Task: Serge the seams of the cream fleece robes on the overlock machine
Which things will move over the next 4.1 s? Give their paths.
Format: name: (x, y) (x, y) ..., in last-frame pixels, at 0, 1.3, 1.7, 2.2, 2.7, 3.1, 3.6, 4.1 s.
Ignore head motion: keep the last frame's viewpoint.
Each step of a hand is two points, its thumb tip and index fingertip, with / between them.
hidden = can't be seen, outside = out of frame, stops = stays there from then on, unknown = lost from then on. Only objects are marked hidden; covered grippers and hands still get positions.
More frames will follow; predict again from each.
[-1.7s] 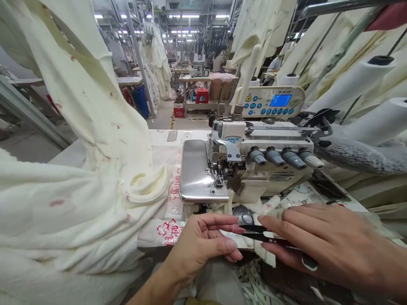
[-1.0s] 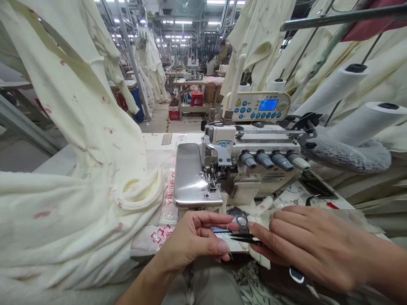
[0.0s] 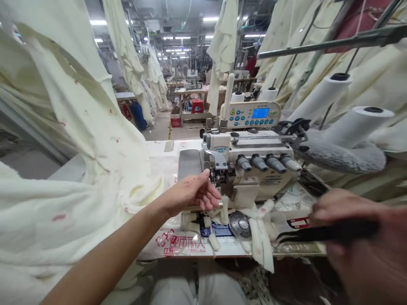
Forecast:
long black tweezers: (328, 232) (249, 205) (249, 206) (233, 211) (224, 209) stops
white sewing thread: (214, 190) (211, 188) (212, 190) (207, 175) stops
left hand: (213, 170)/(221, 198) (210, 167)/(213, 192) (210, 168)/(216, 193) (202, 168)/(202, 175) (204, 171)/(202, 178) stops
right hand: (352, 207)/(302, 210) (236, 200)/(247, 201) (237, 200)/(247, 203) (221, 197)/(226, 203) (216, 198)/(216, 202) stops

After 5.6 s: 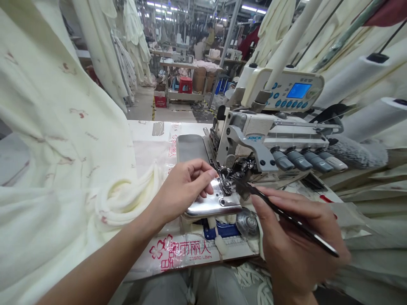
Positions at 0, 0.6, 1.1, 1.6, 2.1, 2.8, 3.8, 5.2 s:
long black tweezers: (287, 218) (269, 209) (272, 210) (267, 205) (252, 196) (262, 203) (248, 195) (259, 202)
white sewing thread: (222, 176) (216, 174) (217, 174) (217, 175) (215, 172) stops
left hand: (219, 172)/(216, 180) (212, 169)/(213, 179) (213, 169)/(213, 180) (213, 169)/(213, 179) (212, 168)/(213, 178) stops
right hand: (252, 198)/(267, 203) (246, 201)/(251, 199) (246, 199)/(250, 198) (243, 198)/(246, 196) (235, 187)/(234, 186) (240, 192)/(239, 191) (232, 185)/(232, 187) (240, 196)/(240, 195)

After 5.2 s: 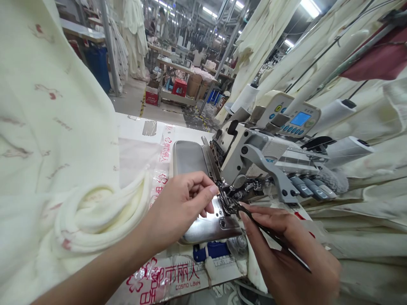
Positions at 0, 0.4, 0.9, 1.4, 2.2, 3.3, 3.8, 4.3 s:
long black tweezers: (272, 235) (263, 228) (272, 229) (280, 239) (267, 227) (278, 240) (259, 226) (254, 215)
right hand: (247, 222)/(252, 224) (240, 212)/(241, 212) (247, 210)/(248, 214) (250, 222)/(255, 224) (242, 211)/(245, 213) (251, 222)/(256, 225) (239, 210)/(240, 210) (238, 201)/(239, 206)

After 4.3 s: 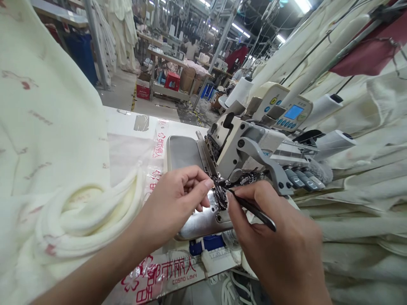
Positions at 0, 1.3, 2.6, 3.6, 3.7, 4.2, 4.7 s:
long black tweezers: (251, 208) (262, 220) hidden (259, 209) (258, 209) (278, 225) (277, 232)
left hand: (214, 181)/(213, 194) (214, 180)/(213, 194) (214, 176)/(210, 190) (210, 175)/(208, 187) stops
right hand: (235, 195)/(235, 200) (240, 203)/(240, 204) unknown

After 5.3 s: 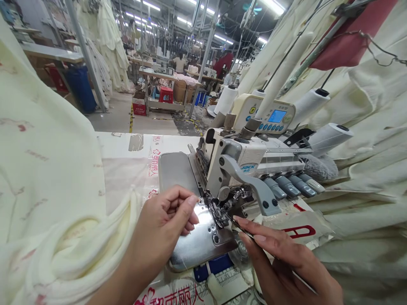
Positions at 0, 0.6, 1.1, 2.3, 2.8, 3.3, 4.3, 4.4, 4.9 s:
long black tweezers: (272, 254) (266, 253) (251, 237) (260, 239) (240, 224) (276, 253) (270, 251) (270, 253) (253, 234)
right hand: (246, 243)/(253, 242) (242, 240)/(247, 237) (230, 223)/(231, 222) (242, 230)/(231, 223) (225, 214)/(225, 213) (246, 230)/(249, 236) (245, 238)/(253, 238) (244, 241)/(247, 238) (236, 223)/(233, 219)

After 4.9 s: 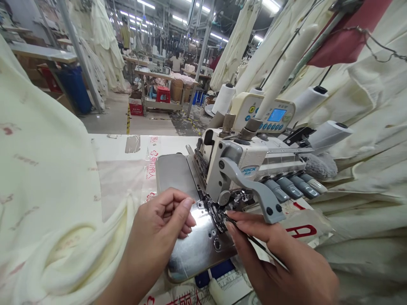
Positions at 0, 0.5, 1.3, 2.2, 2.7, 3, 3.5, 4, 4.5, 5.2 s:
long black tweezers: (256, 241) (279, 256) (266, 258) (261, 260) (259, 258) (263, 256) (272, 257) hidden hidden (349, 303)
white sewing thread: (202, 203) (201, 203) (203, 204) (202, 205) (201, 204) (201, 203) (198, 203) (201, 222) hidden hidden
left hand: (194, 198)/(193, 210) (192, 199)/(192, 210) (194, 197)/(193, 209) (193, 197)/(193, 210) (193, 197)/(192, 209) (192, 198)/(193, 210) (190, 198)/(191, 209) (199, 227)/(205, 248) (212, 236)/(205, 245) (246, 293)/(226, 302)
right hand: (237, 230)/(234, 226) (247, 237)/(249, 238) (251, 252)/(253, 249) (269, 267)/(247, 248) (258, 262)/(244, 251) (242, 244)/(237, 237) (248, 239)/(250, 236) unknown

